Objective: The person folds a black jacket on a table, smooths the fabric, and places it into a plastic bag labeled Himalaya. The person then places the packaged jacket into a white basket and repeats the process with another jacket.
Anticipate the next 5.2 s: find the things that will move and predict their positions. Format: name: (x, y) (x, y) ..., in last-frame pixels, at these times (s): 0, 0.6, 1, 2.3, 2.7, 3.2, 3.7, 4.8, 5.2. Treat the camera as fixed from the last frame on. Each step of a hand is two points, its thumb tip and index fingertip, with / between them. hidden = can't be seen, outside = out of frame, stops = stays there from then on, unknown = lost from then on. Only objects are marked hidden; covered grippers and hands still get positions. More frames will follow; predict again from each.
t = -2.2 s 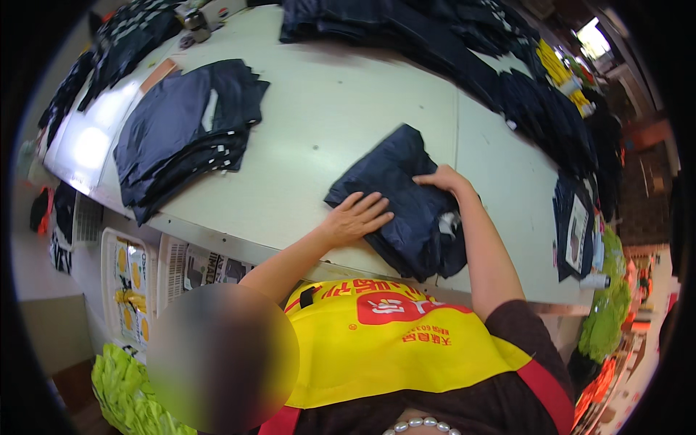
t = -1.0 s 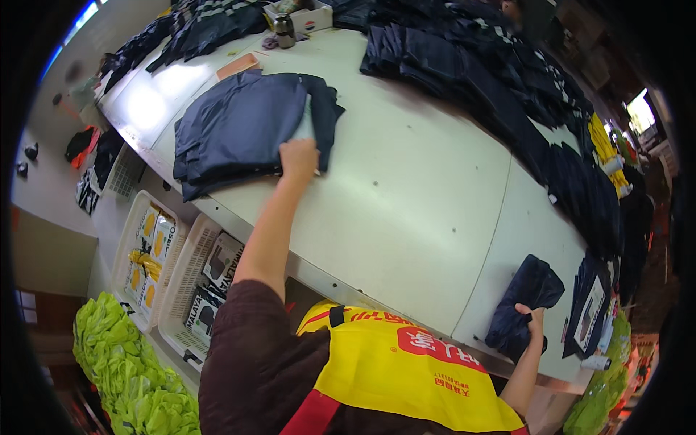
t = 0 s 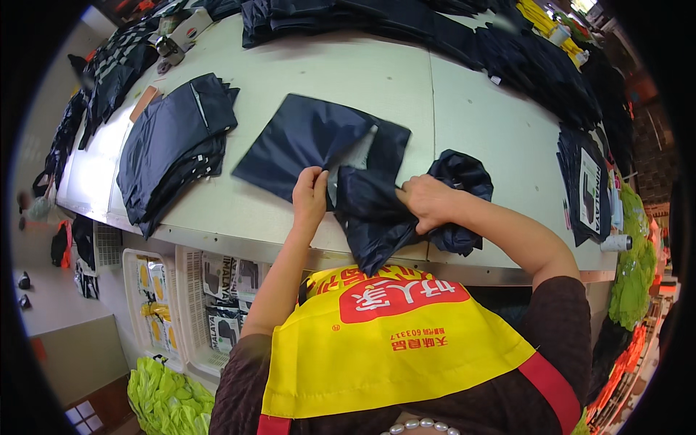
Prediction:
folded dark navy jacket: (408, 212) (402, 215) (416, 218) (434, 205) (443, 180) (450, 168) (448, 166) (395, 170) (395, 159)
Himalaya plastic bag: (321, 147) (347, 113) (388, 108) (404, 149) (398, 140) (393, 132) (385, 137) (391, 140) (396, 140)
left hand: (326, 175)/(323, 176) (362, 194)/(365, 180) (358, 202)/(354, 183) (398, 215)/(394, 208) (401, 159)/(407, 149) (402, 159)/(406, 151) (380, 180)/(395, 156) (369, 216)/(372, 209) (374, 207)/(375, 201)
right hand: (420, 224)/(405, 190) (382, 189)/(385, 171) (396, 179)/(390, 164) (394, 189)/(401, 182) (396, 159)/(398, 163) (388, 126)/(390, 126) (395, 164)/(395, 159) (413, 173)/(398, 149) (416, 161)/(405, 148)

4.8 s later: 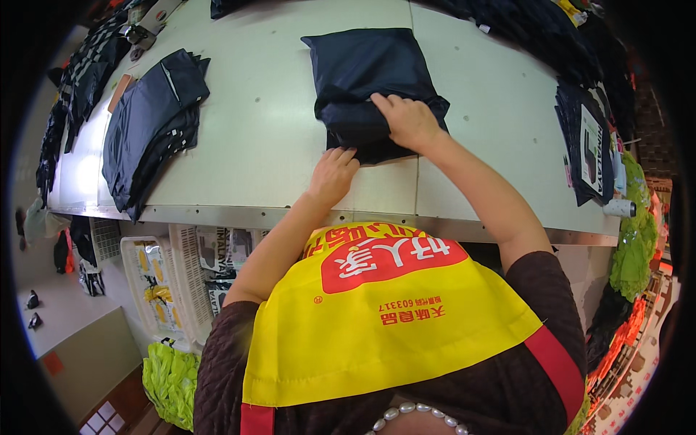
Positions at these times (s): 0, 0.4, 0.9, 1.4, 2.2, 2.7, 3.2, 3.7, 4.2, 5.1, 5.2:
folded dark navy jacket: (375, 120) (373, 107) (365, 112) (366, 104) (373, 114) (406, 118) (384, 124) (366, 135) (363, 151) hidden hidden
Himalaya plastic bag: (370, 89) (375, 88) (375, 85) (375, 76) (373, 78) (374, 84) (372, 94) (378, 110) (378, 122) (381, 118) (385, 119)
left hand: (350, 170)/(354, 163) (355, 160)/(356, 154) (346, 152)/(341, 150) (347, 152)/(340, 145) (342, 145)/(337, 136) (352, 142)/(337, 143) (425, 154)/(415, 154) (412, 171)/(411, 171) (415, 191)/(412, 185) (364, 151)/(355, 146) (364, 148)/(354, 145)
right hand: (395, 122)/(376, 97) (397, 108)/(384, 96) (378, 136)/(367, 96) (388, 116)/(370, 85) (391, 132)/(376, 96) (350, 137)/(342, 132) (366, 103)/(360, 89) (406, 151)/(404, 149) (418, 168)/(408, 162) (422, 147)/(424, 142) (424, 151)/(427, 146)

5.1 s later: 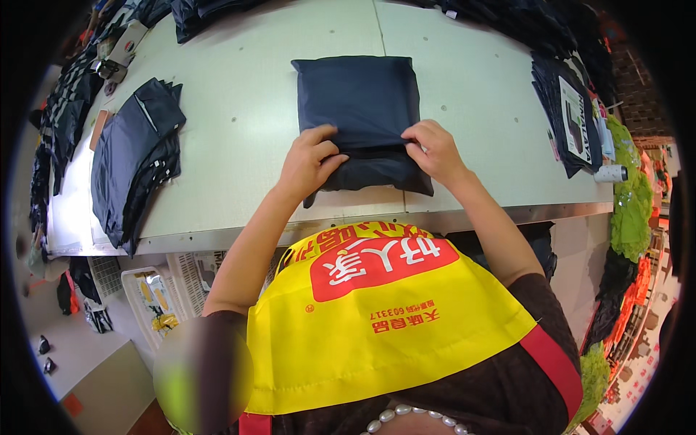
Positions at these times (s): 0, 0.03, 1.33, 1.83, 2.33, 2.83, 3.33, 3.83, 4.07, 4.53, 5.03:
Himalaya plastic bag: (359, 122) (362, 121) (376, 112) (383, 123) (356, 147) (371, 119) (287, 195) (252, 328) (261, 324) stops
left hand: (345, 156)/(336, 153) (345, 154)/(335, 152) (347, 151)/(341, 138) (342, 154)/(342, 159) (374, 159)/(350, 123) (325, 177)/(297, 176) (247, 309)/(249, 302) (253, 379)/(256, 386) (280, 363)/(281, 365) (279, 302)/(277, 298) (323, 300)/(317, 296)
right hand: (404, 145)/(405, 139) (406, 148)/(408, 143) (373, 154)/(384, 158) (407, 187)/(389, 149) (422, 127)/(424, 122) (416, 125)/(418, 101) (280, 246)/(271, 214) (242, 338)/(236, 326) (275, 318)/(271, 307) (381, 266)/(385, 255) (433, 281)/(437, 278)

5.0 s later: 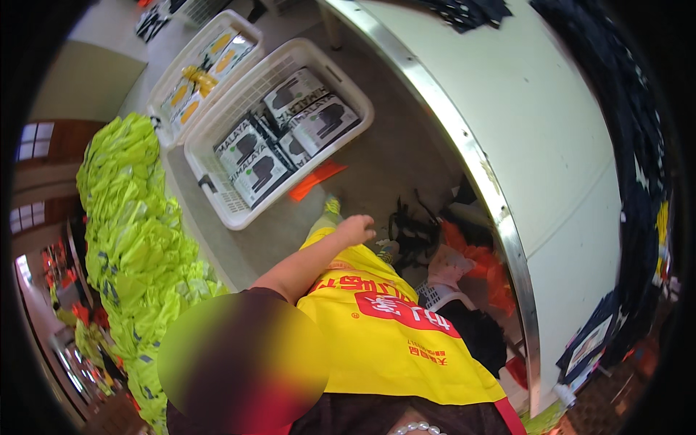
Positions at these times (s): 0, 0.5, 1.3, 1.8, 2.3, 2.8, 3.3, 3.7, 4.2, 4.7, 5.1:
packaged Himalaya jacket: (325, 122) (325, 122) (325, 122) (325, 122) (325, 122) (325, 122) (317, 125) (279, 138) (287, 148) stops
packaged Himalaya jacket: (294, 95) (294, 95) (294, 95) (294, 95) (294, 95) (294, 95) (294, 95) (294, 95) (294, 95) (292, 99) (261, 112)
left hand: (372, 231)/(368, 221) (285, 178)/(286, 183) (295, 149)/(308, 153) (293, 145)/(307, 146) (308, 149)/(317, 150) (288, 148)/(287, 142) (300, 142)/(299, 146) (288, 146)/(276, 140) (297, 157)/(289, 157) (275, 121)/(272, 130) (256, 119)/(249, 119)
right hand: (428, 316)/(431, 317) (383, 188)/(389, 180) (379, 105)/(387, 107) (383, 104)/(391, 105) (392, 105)/(399, 104) (392, 107)/(399, 105) (336, 112)/(343, 98) (307, 118)/(313, 115) (299, 147)/(302, 145) (319, 88)/(335, 79) (298, 100)/(304, 107)

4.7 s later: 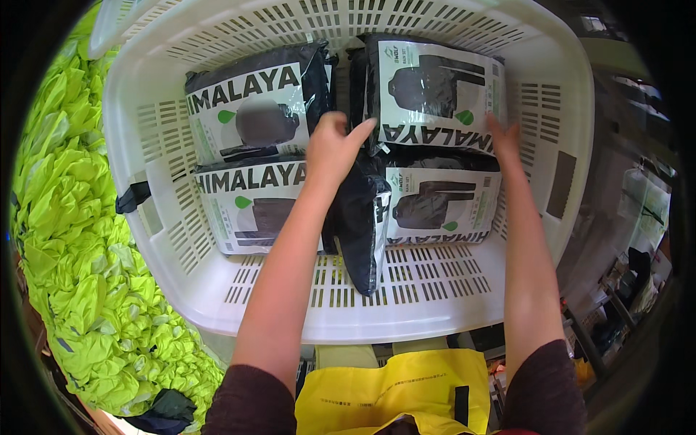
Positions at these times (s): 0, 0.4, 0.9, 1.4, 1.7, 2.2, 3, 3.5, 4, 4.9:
packaged Himalaya jacket: (435, 96) (363, 91) (329, 123) (331, 97) (333, 92) (334, 103) outside hidden hidden hidden
left hand: (369, 123)/(343, 125) (356, 147)/(325, 125) (344, 206)/(340, 194) (346, 159)/(345, 145) (353, 165)/(353, 152) (339, 164)/(333, 150) outside unknown
right hand: (486, 115)/(509, 117) (451, 118)/(440, 128) (365, 93)/(361, 97) (355, 89)/(361, 91) (367, 84)/(349, 94) (411, 176)/(405, 168) (447, 416)/(450, 406) outside/(355, 432) (345, 421)/(343, 420) outside

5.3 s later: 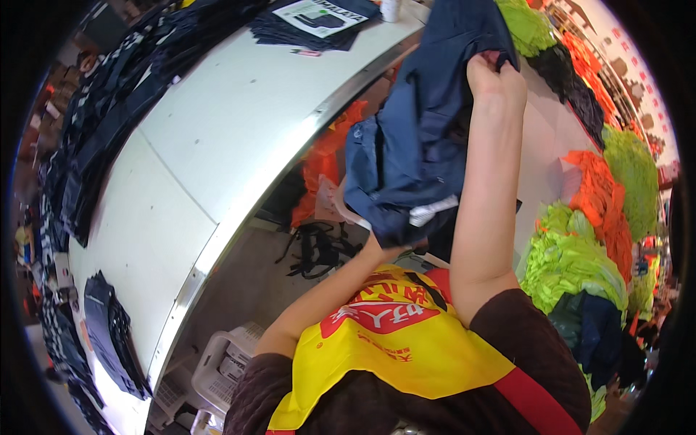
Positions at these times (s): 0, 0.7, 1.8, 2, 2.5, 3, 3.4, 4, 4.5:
dark navy hooded jacket: (419, 136) (203, 235) (245, 274) (186, 340) (144, 208) (158, 181) (152, 192) (147, 213) (129, 214)
left hand: (419, 244)/(414, 214) (101, 285)/(98, 257) (189, 356)/(186, 346) (147, 375)/(150, 370) (72, 343)/(69, 342) (168, 222)/(149, 220) (160, 212)/(146, 209) (172, 183)/(152, 176) (170, 232)/(174, 221)
right hand: (506, 60)/(505, 44) (324, 202)/(329, 184) (322, 112)/(321, 95) (355, 241)/(339, 227) (144, 84)/(113, 73) (216, 164)/(207, 136) (218, 144)/(211, 125) (116, 157)/(121, 152) (170, 175)/(166, 176)

